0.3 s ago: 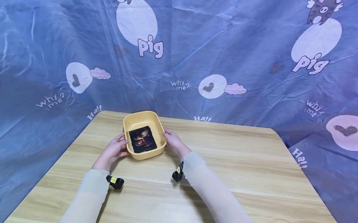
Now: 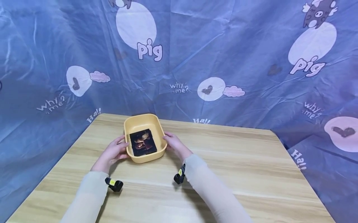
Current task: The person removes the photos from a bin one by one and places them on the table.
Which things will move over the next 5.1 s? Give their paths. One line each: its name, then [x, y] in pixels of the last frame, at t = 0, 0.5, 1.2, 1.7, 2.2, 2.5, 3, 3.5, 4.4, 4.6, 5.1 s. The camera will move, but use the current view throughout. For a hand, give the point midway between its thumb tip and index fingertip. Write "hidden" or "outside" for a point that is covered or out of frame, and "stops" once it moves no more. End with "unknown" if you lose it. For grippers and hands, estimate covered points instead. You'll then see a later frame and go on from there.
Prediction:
yellow plastic bin: [145, 138] [158, 145] [171, 158] stops
dark photo with amber figures: [143, 142] [143, 142] [143, 142] [143, 142] [169, 163] [168, 161] [168, 161] [169, 160] [200, 130] [205, 131] [203, 136]
left hand: [128, 140] [141, 145] [153, 156] stops
right hand: [165, 136] [178, 145] [194, 162] [192, 149] [181, 157] [179, 160] [176, 161] [178, 157] [212, 131] [217, 133] [214, 137]

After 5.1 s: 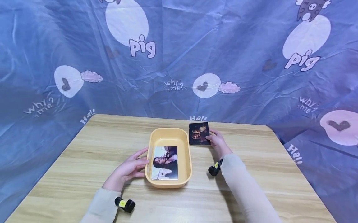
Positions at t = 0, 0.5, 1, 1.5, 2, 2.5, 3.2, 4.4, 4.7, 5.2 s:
color photo of long-haired person: [165, 163] [165, 163] [165, 163] [165, 163] [165, 163] [165, 162] [164, 162] [163, 158] [164, 158] [165, 151]
right hand: [211, 135] [210, 136] [213, 132] [205, 133] [180, 150] [178, 157] [176, 160] [175, 154] stops

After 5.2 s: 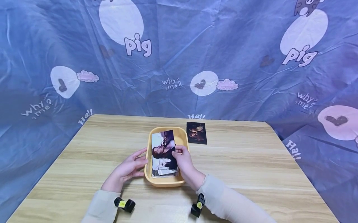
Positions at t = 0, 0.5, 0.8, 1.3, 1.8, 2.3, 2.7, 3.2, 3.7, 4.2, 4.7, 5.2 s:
color photo of long-haired person: [164, 151] [164, 140] [176, 129] [202, 123] [216, 131] [219, 134] [219, 134] [218, 135] stops
black-and-white photo of couple: [165, 173] [165, 173] [165, 173] [165, 173] [165, 173] [165, 173] [165, 173] [165, 173] [165, 173] [165, 173] [165, 173] [162, 162]
right hand: [176, 152] [178, 142] [190, 132] [216, 124] [228, 132] [231, 135] [232, 136] [234, 133] [228, 128] [206, 128] [180, 143] [174, 156]

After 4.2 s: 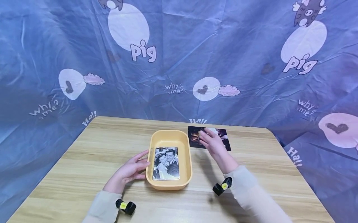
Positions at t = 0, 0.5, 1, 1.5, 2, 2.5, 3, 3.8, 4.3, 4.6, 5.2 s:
black-and-white photo of couple: [166, 164] [166, 164] [165, 162] [164, 163] [164, 164] [165, 162] [164, 159] [169, 146] [197, 133] [215, 129] [236, 137]
right hand: [208, 132] [182, 146] [175, 158] [173, 163] [175, 162] [177, 159] [176, 159] [181, 147] [210, 134] [229, 133] [251, 142]

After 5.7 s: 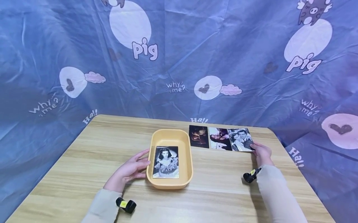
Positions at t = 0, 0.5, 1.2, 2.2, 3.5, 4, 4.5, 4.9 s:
right hand: [256, 145] [257, 146] [258, 146] [219, 131] [175, 158] [174, 162] [176, 159] [175, 158]

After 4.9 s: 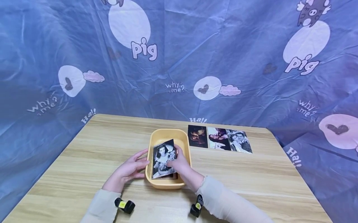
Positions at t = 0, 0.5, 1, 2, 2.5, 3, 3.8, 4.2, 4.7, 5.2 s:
black-and-white photo of woman: [164, 159] [165, 158] [173, 145] [227, 134] [257, 140] [267, 148] [263, 147] stops
right hand: [174, 157] [173, 156] [184, 144] [240, 137] [269, 145] [278, 149] [276, 150] [278, 152] [277, 140] [251, 131]

